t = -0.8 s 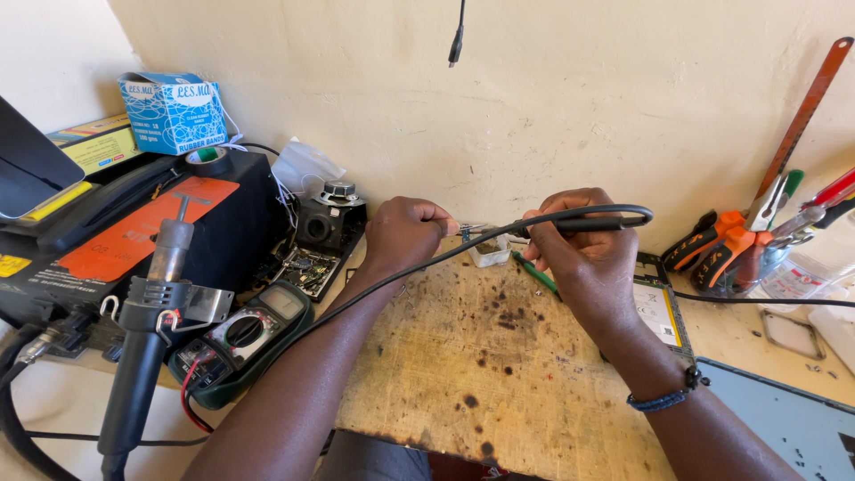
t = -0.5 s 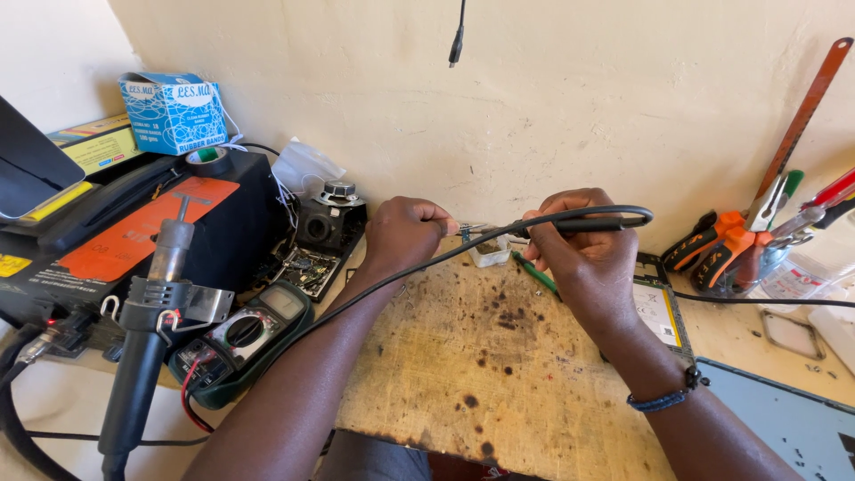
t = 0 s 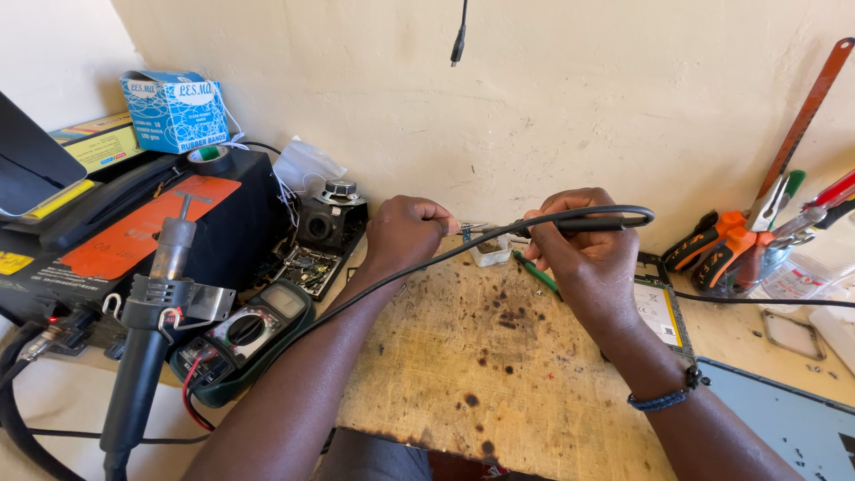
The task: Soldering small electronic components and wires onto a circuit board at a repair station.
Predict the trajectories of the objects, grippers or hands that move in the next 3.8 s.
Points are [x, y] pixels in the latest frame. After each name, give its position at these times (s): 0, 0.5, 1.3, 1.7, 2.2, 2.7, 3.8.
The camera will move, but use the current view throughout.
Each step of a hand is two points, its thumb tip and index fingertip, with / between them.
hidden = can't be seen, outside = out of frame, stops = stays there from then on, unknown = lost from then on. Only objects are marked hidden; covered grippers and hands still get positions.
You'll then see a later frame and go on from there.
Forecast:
black soldering iron: [554, 226] [554, 226] [562, 224] [558, 222] [553, 221] [547, 207] [564, 183]
small circuit board with wire leads: [466, 232] [466, 232] [467, 223] [467, 224] [467, 221] [476, 221] [509, 220]
left hand: [445, 224]/[456, 225] [446, 224]/[456, 225] [446, 216]/[457, 217] [447, 215]/[457, 215] [446, 213]/[456, 212] [458, 213]/[466, 213] [493, 216]/[500, 224]
right hand: [531, 217]/[541, 225] [530, 217]/[541, 223] [540, 211]/[556, 218] [549, 205]/[561, 214] [545, 206]/[559, 213] [533, 212]/[534, 208] [506, 236]/[534, 186]

